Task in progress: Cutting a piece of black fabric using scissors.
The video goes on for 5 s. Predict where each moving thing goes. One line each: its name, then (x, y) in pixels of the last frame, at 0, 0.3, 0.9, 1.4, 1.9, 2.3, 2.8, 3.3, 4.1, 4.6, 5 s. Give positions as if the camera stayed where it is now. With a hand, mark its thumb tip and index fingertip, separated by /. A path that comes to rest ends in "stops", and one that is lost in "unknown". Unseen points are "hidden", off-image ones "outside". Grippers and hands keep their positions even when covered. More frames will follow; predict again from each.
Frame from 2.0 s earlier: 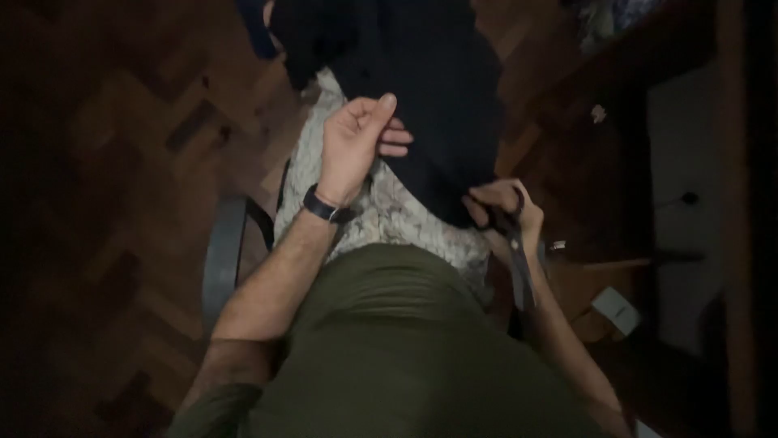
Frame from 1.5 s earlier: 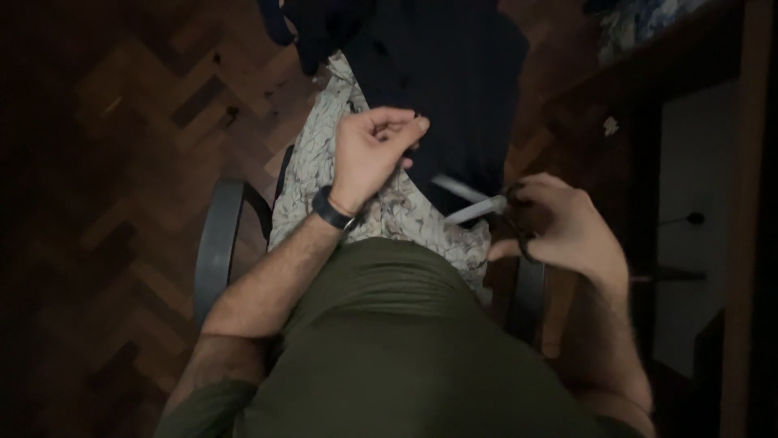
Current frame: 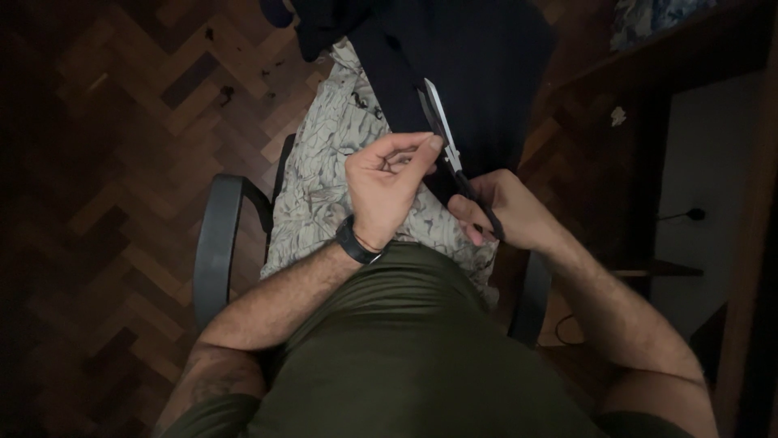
black-handled scissors: (453, 159) (452, 159) (464, 174) (476, 190) (462, 158) (467, 153) (465, 148) (467, 147) (465, 143) (463, 145) (463, 155)
left hand: (433, 145)/(432, 136) (434, 146)/(434, 136) (390, 137)/(391, 129) (413, 85)/(406, 66) (406, 38)/(409, 60) (403, 39)/(400, 66) (400, 40)/(393, 70) (400, 41)/(392, 73) (408, 48)/(393, 79) (398, 50)/(405, 72) (426, 98)/(430, 89)
right hand: (449, 202)/(467, 227) (447, 203)/(467, 229) (468, 217)/(485, 232) (485, 240)/(480, 246) (466, 212)/(468, 227) (469, 207)/(478, 226) (467, 203)/(485, 215) (468, 203)/(488, 212) (468, 198)/(485, 207) (465, 197)/(485, 213) (463, 209)/(487, 224)

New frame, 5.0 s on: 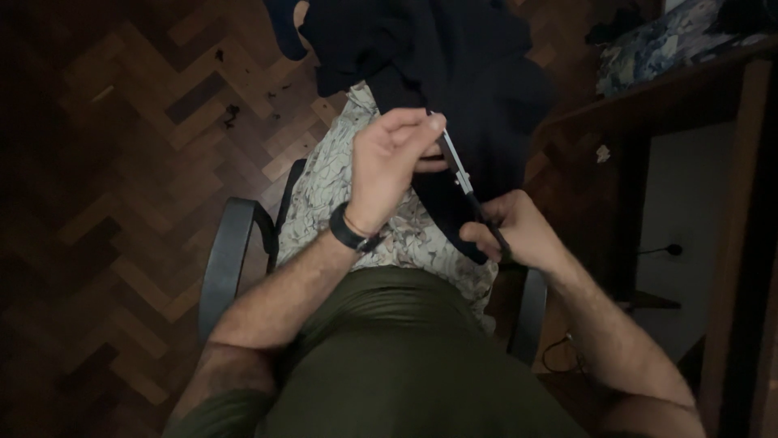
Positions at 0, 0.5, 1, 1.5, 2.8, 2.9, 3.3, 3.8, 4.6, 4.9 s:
black-handled scissors: (463, 180) (467, 192) (465, 188) (463, 184) (593, 132) (603, 124) (506, 174) (476, 288) (484, 281) (480, 275)
black fabric: (452, 103) (445, 107) (445, 106) (453, 106) (449, 108) (453, 109) (448, 98) (471, 127) (455, 159) (454, 162)
left hand: (434, 126)/(437, 118) (428, 147)/(435, 141) (439, 169)/(442, 169) (444, 173)/(447, 176) (367, 88)/(367, 103) (401, 56)/(406, 89) outside/(411, 7) (440, 115)/(417, 119) (430, 229)/(431, 223) (428, 240)/(429, 237)
right hand: (461, 231)/(483, 246) (462, 243)/(492, 252) (473, 232)/(488, 250) (466, 226)/(485, 249) (530, 200)/(536, 198) (506, 168)/(541, 156) (494, 152)/(511, 156) (456, 273)/(481, 267) (488, 337)/(496, 333) (496, 325)/(508, 327)

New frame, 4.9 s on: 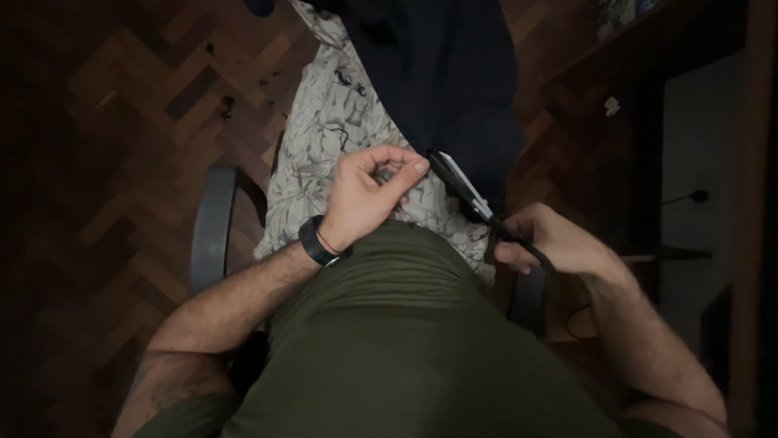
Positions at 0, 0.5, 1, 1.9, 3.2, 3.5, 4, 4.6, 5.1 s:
black-handled scissors: (481, 208) (458, 189) (455, 190) (456, 192) (485, 191) (493, 169) (638, 55) (550, 126) (553, 125)
black fabric: (444, 79) (450, 85) (449, 86) (451, 88) (444, 83) (451, 79) (455, 63) (457, 65) (448, 61)
left hand: (420, 166)/(422, 165) (425, 174)/(431, 167) (429, 179)/(434, 174) (434, 186)/(439, 181) (456, 207)/(461, 204) (449, 211)/(457, 206) (411, 69)/(399, 71) outside (429, 54)/(382, 53)
right hand: (499, 255)/(514, 261) (470, 238)/(487, 249) (465, 240)/(478, 248) (463, 238)/(487, 253) (510, 242)/(516, 245) (511, 216)/(539, 225) (536, 116)/(562, 91) (486, 115)/(514, 121) (479, 145)/(505, 144)

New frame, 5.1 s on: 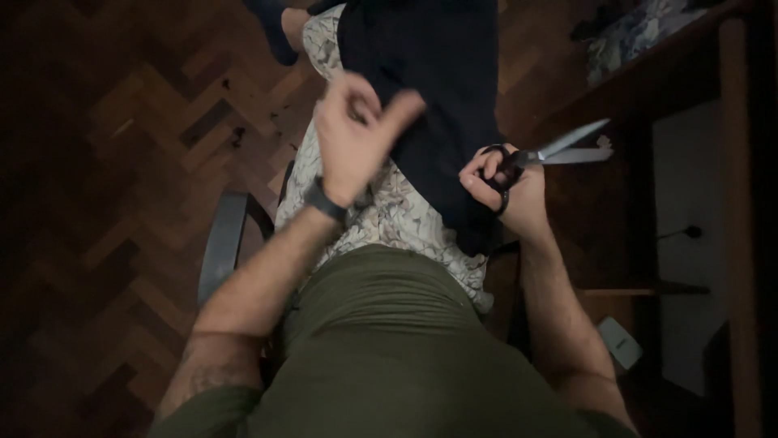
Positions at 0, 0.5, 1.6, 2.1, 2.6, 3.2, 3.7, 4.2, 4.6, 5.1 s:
black-handled scissors: (532, 157) (549, 158) (453, 232) (445, 227) stops
black fabric: (435, 103) (422, 105) (435, 120) stops
left hand: (416, 100)/(375, 101) (396, 172)/(401, 163) (415, 195)/(418, 187) (417, 201)/(425, 198) (419, 205)/(426, 201) (425, 217)/(431, 217) (423, 216)/(434, 217) (423, 218)/(431, 220) (422, 220)/(431, 222) (425, 226)/(434, 227)
right hand: (467, 177)/(490, 175) (476, 181)/(503, 178) (471, 279)/(462, 293) (445, 277)/(455, 282) (443, 281)/(455, 284) (441, 285)/(447, 285) (460, 281)/(441, 287) (442, 281)/(443, 288) (433, 278)/(438, 286) (458, 282)/(450, 292)

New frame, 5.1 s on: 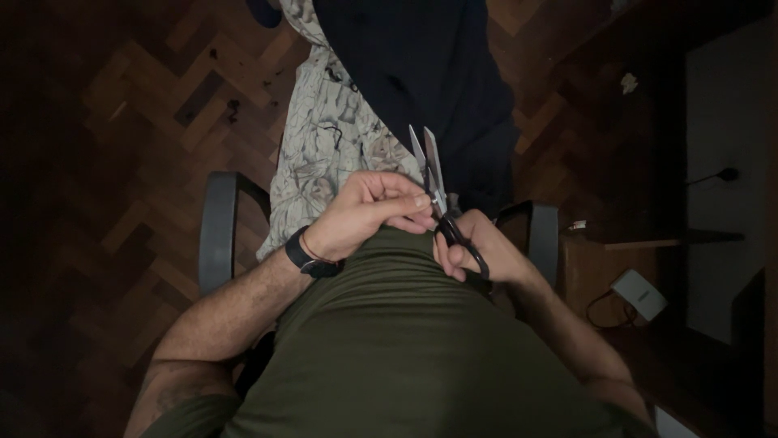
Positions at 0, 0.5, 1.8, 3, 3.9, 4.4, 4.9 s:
black-handled scissors: (439, 203) (440, 196) (440, 193) (442, 189) (429, 183) stops
left hand: (418, 200)/(429, 200) (419, 204)/(430, 204) (346, 171)/(354, 166) (409, 150)/(406, 146) (413, 175)/(419, 177) stops
right hand: (456, 258)/(452, 266) (480, 242)/(442, 263) (465, 239)/(458, 261) (440, 239)/(454, 247) (452, 245)/(436, 253) (447, 246)/(441, 254) (442, 244)/(448, 254)

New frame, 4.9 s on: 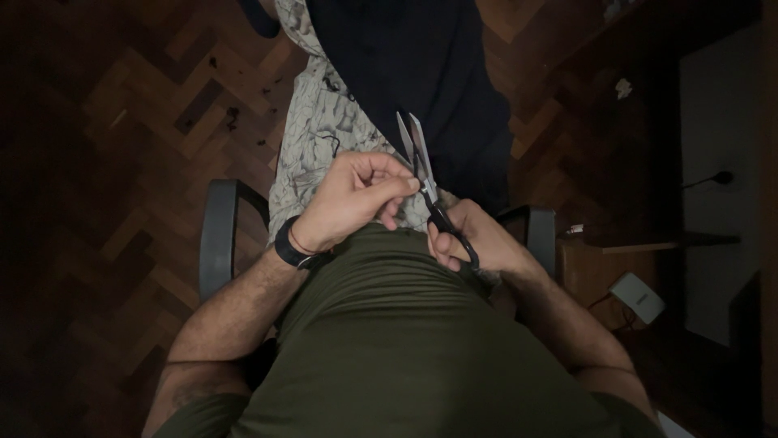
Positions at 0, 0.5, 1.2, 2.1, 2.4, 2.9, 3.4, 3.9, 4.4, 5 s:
black-handled scissors: (429, 189) (430, 183) (427, 181) (424, 184) (437, 221) (461, 193) (460, 191) (445, 178) (539, 171) (474, 197)
black fabric: (418, 83) (421, 81) (418, 78) (416, 79) (420, 77) (409, 55) (408, 54) (411, 53) (425, 54) (417, 50)
left hand: (411, 182)/(416, 185) (415, 191)/(422, 193) (415, 193)/(422, 192) (413, 198)/(419, 200) (347, 187)/(347, 187) (386, 106)/(374, 137) (395, 107)/(400, 125) (381, 131)/(387, 127) outside outside
right hand: (442, 247)/(447, 257) (454, 241)/(448, 260) (453, 234)/(450, 258) (427, 231)/(444, 250) (443, 257)/(472, 267) (481, 252)/(491, 269) (469, 244)/(487, 265) (468, 224)/(477, 255) (449, 162)/(487, 153) (436, 162)/(462, 175)

